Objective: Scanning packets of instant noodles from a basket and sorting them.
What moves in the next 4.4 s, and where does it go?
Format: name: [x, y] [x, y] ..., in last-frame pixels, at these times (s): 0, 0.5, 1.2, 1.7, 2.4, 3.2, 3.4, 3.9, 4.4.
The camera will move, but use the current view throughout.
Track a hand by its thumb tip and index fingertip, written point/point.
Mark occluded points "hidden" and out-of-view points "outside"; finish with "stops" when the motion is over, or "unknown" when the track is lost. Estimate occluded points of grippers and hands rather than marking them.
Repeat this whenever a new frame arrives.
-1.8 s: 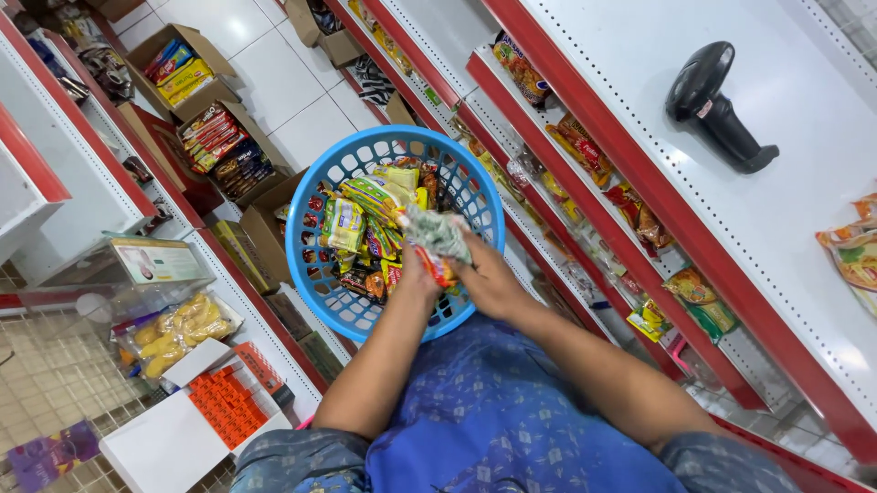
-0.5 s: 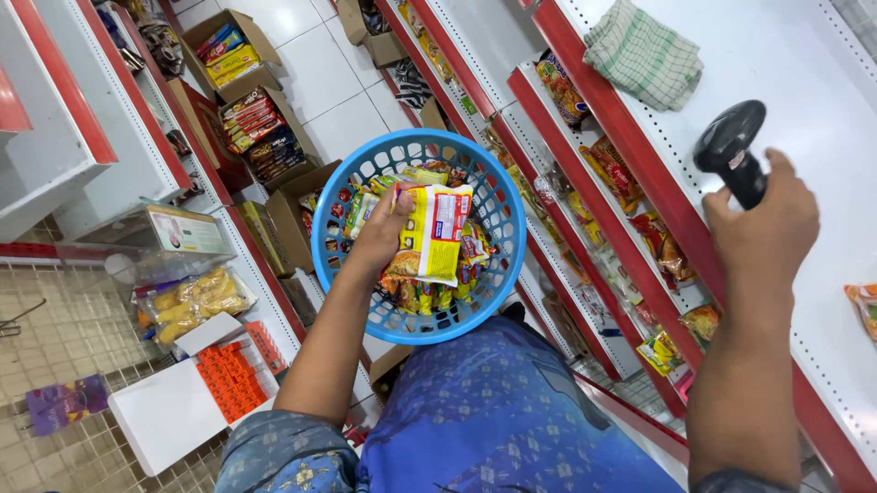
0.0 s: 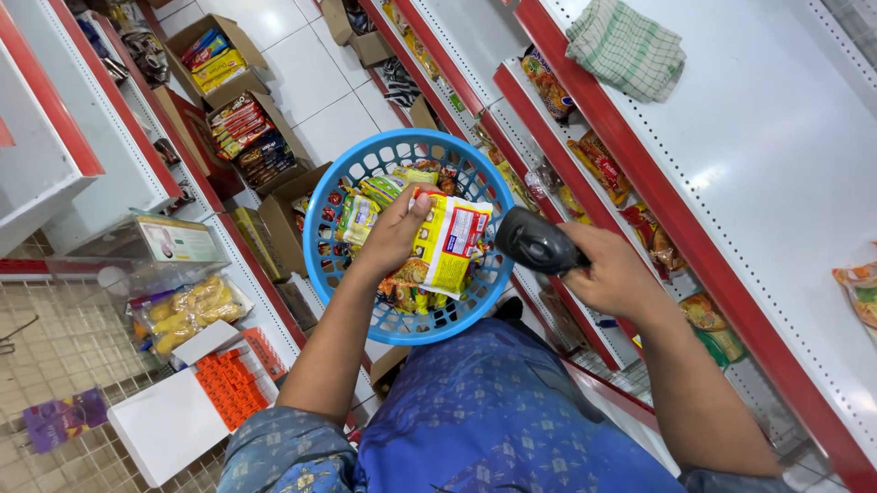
black barcode scanner: [545, 245] [696, 90] [727, 138] stops
orange Mie Sedaap noodle packet: [444, 242] [462, 266] [627, 315] outside outside outside stops
left hand: [427, 197]/[440, 198] [437, 241]/[464, 225] [611, 300]/[616, 312] outside outside [557, 328]/[556, 315] [456, 288]/[448, 279] [438, 293]/[425, 271] [465, 275]/[471, 261]
right hand: [572, 272]/[550, 245] [682, 137]/[727, 88] [653, 358]/[683, 328] outside outside [629, 344]/[620, 334] [549, 319]/[538, 308] [481, 314]/[478, 306] [482, 315]/[475, 308]

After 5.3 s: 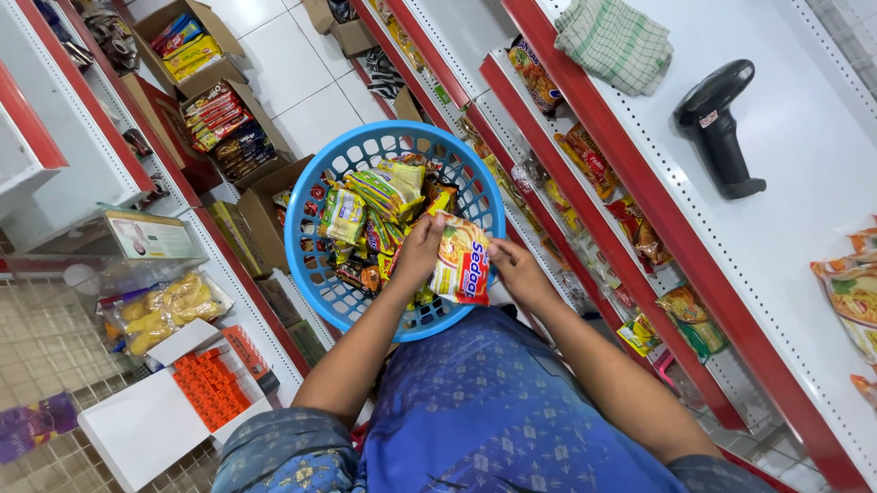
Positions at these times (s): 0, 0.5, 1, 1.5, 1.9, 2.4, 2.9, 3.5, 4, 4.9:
green checked cloth: [612, 44] [612, 44] [612, 44] [465, 167] [434, 291] [457, 201] [488, 142] [605, 17] stops
black barcode scanner: [717, 127] [717, 127] [717, 127] [717, 127] [717, 127] [717, 127] [717, 127] [717, 127] [665, 146] [535, 225]
orange Mie Sedaap noodle packet: [460, 260] [435, 288] [435, 277] [443, 264] [420, 249] [457, 252] [397, 230] [418, 207] [458, 209] [446, 196]
left hand: [441, 219]/[448, 231] [416, 243]/[438, 256] [393, 252]/[446, 246] [429, 256]/[449, 250] [398, 239]/[424, 239] [460, 238]/[479, 236] [361, 204]/[405, 199] [418, 228]/[398, 192] [448, 251]/[433, 180] [433, 236]/[419, 175]
right hand: [490, 250]/[487, 240] [462, 248]/[471, 258] [529, 69]/[572, 24] [504, 188]/[470, 151] [468, 308]/[435, 284] [467, 228]/[472, 199] [513, 167]/[508, 151] [642, 101]/[731, 33] [624, 172]/[643, 147] [532, 254]/[530, 234]

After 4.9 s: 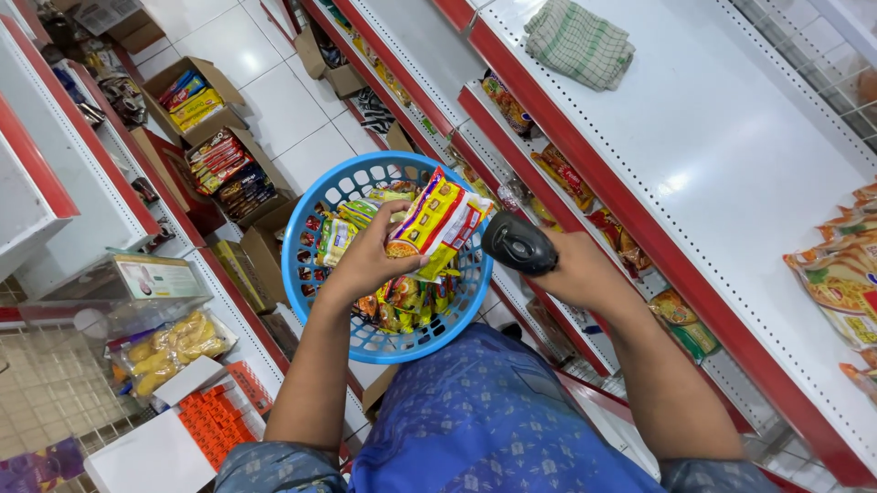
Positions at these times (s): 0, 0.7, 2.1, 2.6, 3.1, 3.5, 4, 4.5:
green checked cloth: [578, 42] [578, 42] [578, 42] [578, 42] [578, 42] [578, 42] [582, 53] [447, 252]
black barcode scanner: [523, 246] [648, 115] [666, 146] stops
orange Mie Sedaap noodle packet: [438, 223] [491, 260] [845, 313] [843, 327] stops
yellow Indomie noodle packet: hidden hidden hidden hidden [422, 294] [426, 286] [407, 292] [472, 299]
left hand: [426, 262]/[411, 205] [474, 263]/[486, 244] [866, 322]/[843, 270] [814, 300]/[782, 262] [502, 321]/[495, 314] [422, 291]/[399, 273] [418, 292]/[398, 278] [447, 284]/[464, 280]
right hand: [522, 274]/[520, 255] [620, 145]/[660, 107] [844, 384]/[876, 394] [818, 377]/[841, 381] [643, 339]/[644, 336] [492, 309]/[490, 300] [539, 96]/[586, 43] [475, 257]/[449, 235]

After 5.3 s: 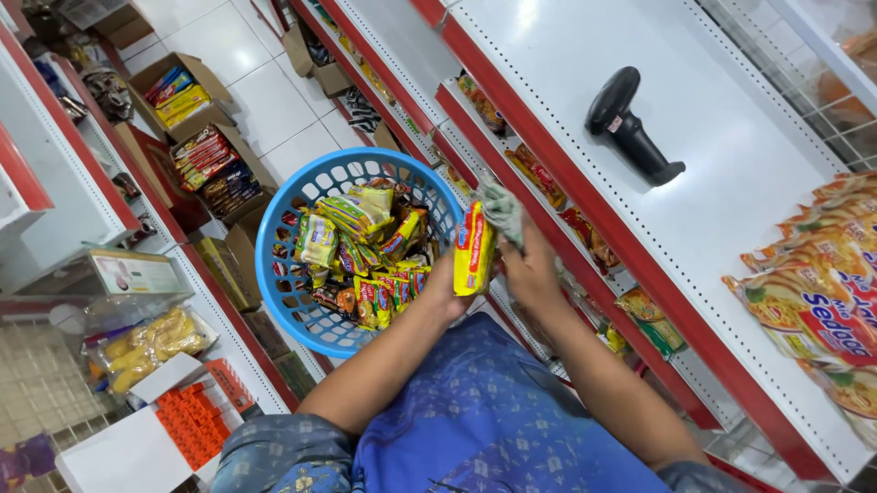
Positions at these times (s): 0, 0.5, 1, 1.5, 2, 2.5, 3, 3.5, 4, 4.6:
green checked cloth: [502, 212] [457, 190] [540, 45] stops
black barcode scanner: [628, 127] [628, 127] [628, 127] [553, 177] [527, 193] [603, 110] [631, 138] stops
yellow Indomie noodle packet: [473, 249] [422, 251] [420, 250] [413, 236] [425, 232] [504, 215] [705, 151] [840, 105] [862, 118] [805, 127]
left hand: [469, 235]/[484, 229] [371, 222]/[425, 220] [396, 233]/[409, 221] [373, 199]/[398, 205] [384, 203]/[406, 202] [452, 202]/[480, 187] [666, 169]/[675, 129] [822, 98]/[807, 91] [835, 112]/[834, 80] [796, 176]/[801, 134]
right hand: [502, 237]/[505, 207] [481, 205]/[474, 181] [546, 115]/[586, 48] [566, 207]/[560, 170] [547, 227]/[541, 184] [598, 145]/[632, 96] [717, 201]/[753, 174] [733, 198]/[764, 185] [738, 202]/[763, 191] [720, 198]/[737, 186]

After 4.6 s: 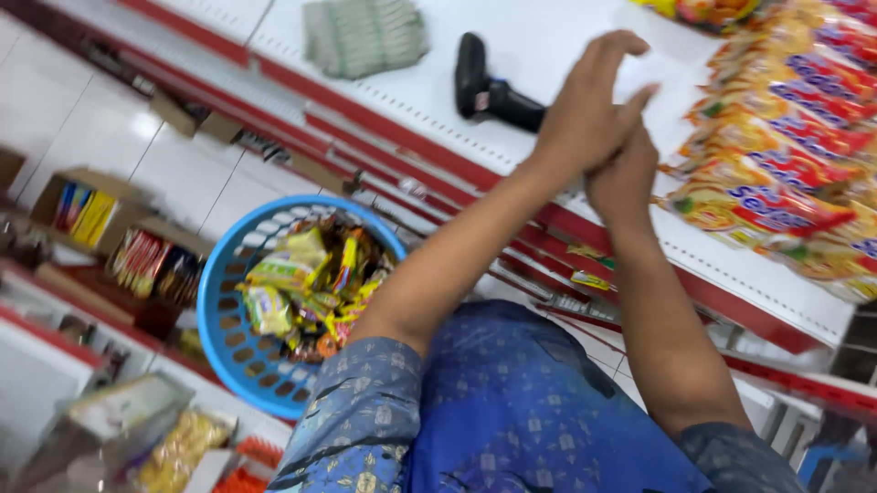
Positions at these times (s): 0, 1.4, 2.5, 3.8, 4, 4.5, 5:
green checked cloth: [364, 34] [343, 194] [320, 284] [363, 51] stops
black barcode scanner: [496, 93] [496, 93] [496, 93] [443, 112] [386, 243] [364, 247] [393, 84]
yellow Indomie noodle packet: hidden [333, 314] [338, 316] [311, 250] [299, 244] [292, 238] [290, 242]
left hand: [651, 90]/[639, 46] [319, 311]/[321, 296] [295, 276]/[327, 241] [287, 252]/[303, 243] [272, 257]/[288, 242] [262, 261]/[279, 238] [274, 269]/[297, 203]
right hand: [594, 134]/[605, 116] [378, 204]/[351, 189] [345, 301]/[321, 264] [459, 155]/[459, 105] [401, 282]/[386, 243] [374, 290]/[368, 264] [407, 128]/[413, 71]

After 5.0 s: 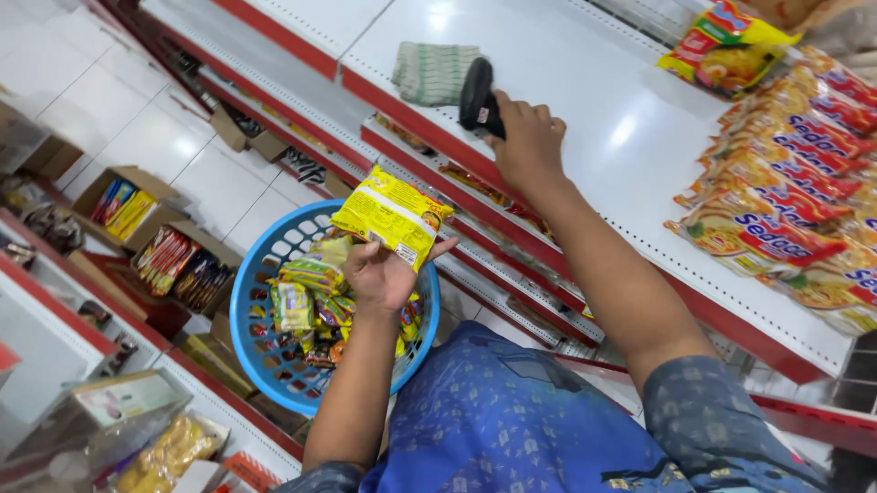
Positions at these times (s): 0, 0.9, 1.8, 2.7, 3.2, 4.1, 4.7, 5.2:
green checked cloth: [434, 73] [434, 73] [434, 73] [434, 73] [434, 73] [457, 80] [375, 289] [459, 245]
black barcode scanner: [482, 101] [529, 127] stops
yellow Indomie noodle packet: [392, 216] [764, 76] [774, 75] [676, 129] stops
yellow Indomie noodle packet: hidden hidden hidden [373, 347] [364, 342] [370, 321] [400, 326] [379, 294]
left hand: [365, 244]/[390, 190] [735, 69]/[789, 31] [733, 75]/[778, 43] [504, 288]/[505, 276] [381, 341]/[366, 339] [336, 316]/[360, 302] [356, 292]/[378, 276] [341, 284]/[380, 267]
right hand: [489, 141]/[502, 92] [603, 189]/[635, 158] [598, 197]/[634, 160] [544, 250]/[537, 254] [409, 339]/[402, 334] [442, 116]/[447, 72] [412, 312]/[367, 303] [466, 255]/[456, 253]

